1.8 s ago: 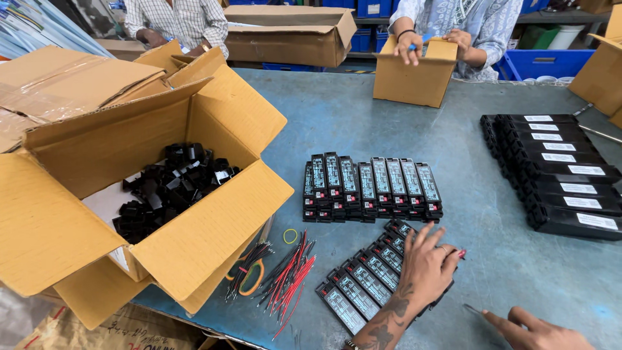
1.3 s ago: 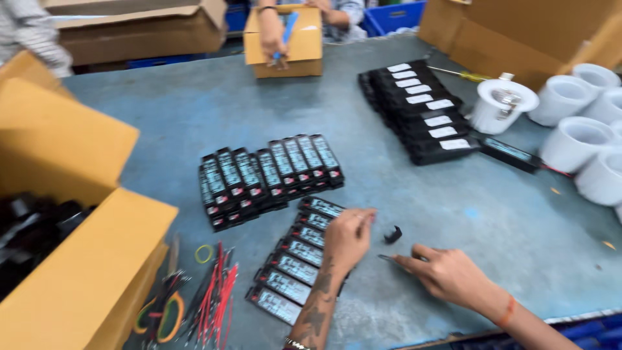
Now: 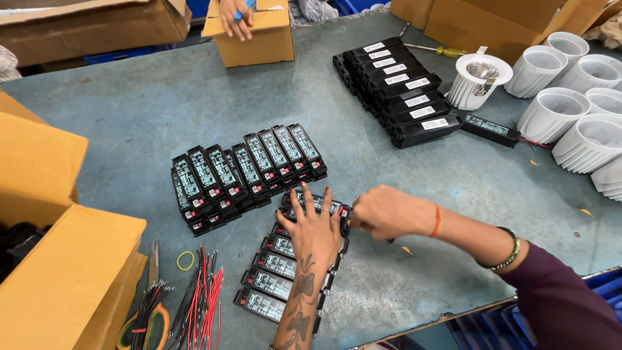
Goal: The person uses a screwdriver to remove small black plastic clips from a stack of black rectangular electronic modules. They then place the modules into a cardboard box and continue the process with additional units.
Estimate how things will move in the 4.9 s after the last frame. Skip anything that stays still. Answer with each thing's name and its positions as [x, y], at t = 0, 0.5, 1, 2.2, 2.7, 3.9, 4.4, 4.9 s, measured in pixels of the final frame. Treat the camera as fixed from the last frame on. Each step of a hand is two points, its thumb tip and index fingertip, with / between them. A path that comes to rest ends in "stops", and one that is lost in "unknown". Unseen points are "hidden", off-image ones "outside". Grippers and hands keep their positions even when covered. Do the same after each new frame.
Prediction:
green-handled screwdriver: hidden [370, 249] [365, 246] [363, 260] [336, 247] [329, 272] [356, 297] [346, 291]
left hand: [338, 213]/[327, 188] [324, 230]/[298, 202] [328, 232]/[304, 202] [324, 248]/[284, 215] [321, 245]/[286, 214] [307, 254]/[283, 227] [310, 263]/[278, 235] [308, 266]/[279, 238]
right hand: [369, 228]/[362, 226] [381, 258]/[356, 248] [374, 257]/[344, 245] [371, 275]/[341, 262] [357, 259]/[346, 257] [354, 281]/[342, 277] [368, 309]/[342, 301] [354, 305]/[327, 293]

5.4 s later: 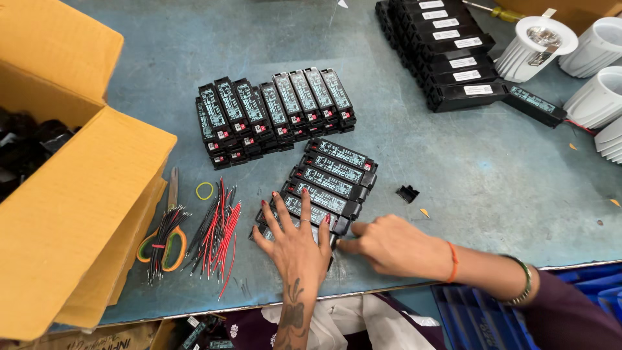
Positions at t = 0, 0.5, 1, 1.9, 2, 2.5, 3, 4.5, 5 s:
green-handled screwdriver: [350, 242] [365, 268] [361, 269] [445, 180] [447, 184] [449, 191] [451, 192] [440, 177] [452, 189]
left hand: [323, 220]/[303, 189] [329, 232]/[298, 197] [330, 233]/[297, 200] [328, 243]/[322, 210] [369, 282]/[377, 238] [441, 290]/[458, 240] [491, 274]/[502, 227] [358, 167]/[357, 148] [353, 175]/[355, 154]
right hand: [370, 254]/[342, 244] [377, 285]/[350, 270] [366, 278]/[338, 265] [452, 196]/[444, 178] [450, 191]/[444, 175] [446, 193]/[443, 183] [448, 192]/[445, 182] [431, 191]/[431, 173] [356, 226]/[354, 200]

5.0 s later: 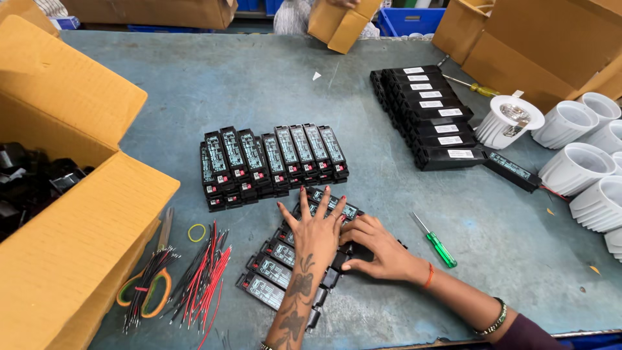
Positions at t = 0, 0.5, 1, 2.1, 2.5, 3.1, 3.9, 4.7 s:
small black plastic clip: hidden [363, 233] [377, 221] [377, 221] [377, 221] [377, 221] [377, 221] [382, 234]
left hand: [341, 219]/[344, 200] [341, 220]/[343, 198] [331, 225]/[332, 200] [328, 224]/[329, 201] [330, 224]/[329, 202] [326, 222]/[325, 202] [319, 241]/[315, 213] [319, 242]/[313, 214]
right hand: [343, 271]/[342, 245] [363, 253]/[365, 243] [340, 287]/[329, 260] [320, 321]/[302, 295] [318, 321]/[307, 298] [356, 282]/[352, 264] [327, 337]/[313, 325] [372, 247]/[371, 218]

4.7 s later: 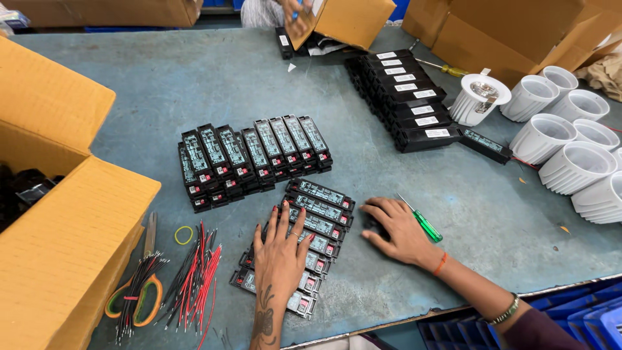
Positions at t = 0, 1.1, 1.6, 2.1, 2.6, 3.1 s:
green-handled screwdriver: [421, 220] [421, 220] [421, 220] [422, 218] [414, 195] [381, 192]
small black plastic clip: [372, 224] [385, 190] hidden hidden hidden hidden
small black plastic clips: [379, 229] [391, 196] hidden hidden hidden hidden
left hand: [310, 236]/[301, 209] [327, 249]/[321, 221] [309, 251]/[303, 231] [310, 239]/[303, 210] [337, 196]/[328, 175] [341, 197]/[334, 183]
right hand: [363, 237]/[360, 208] [363, 193]/[368, 175] outside [424, 228]/[429, 205] [413, 204]/[409, 193] [392, 206]/[364, 196]

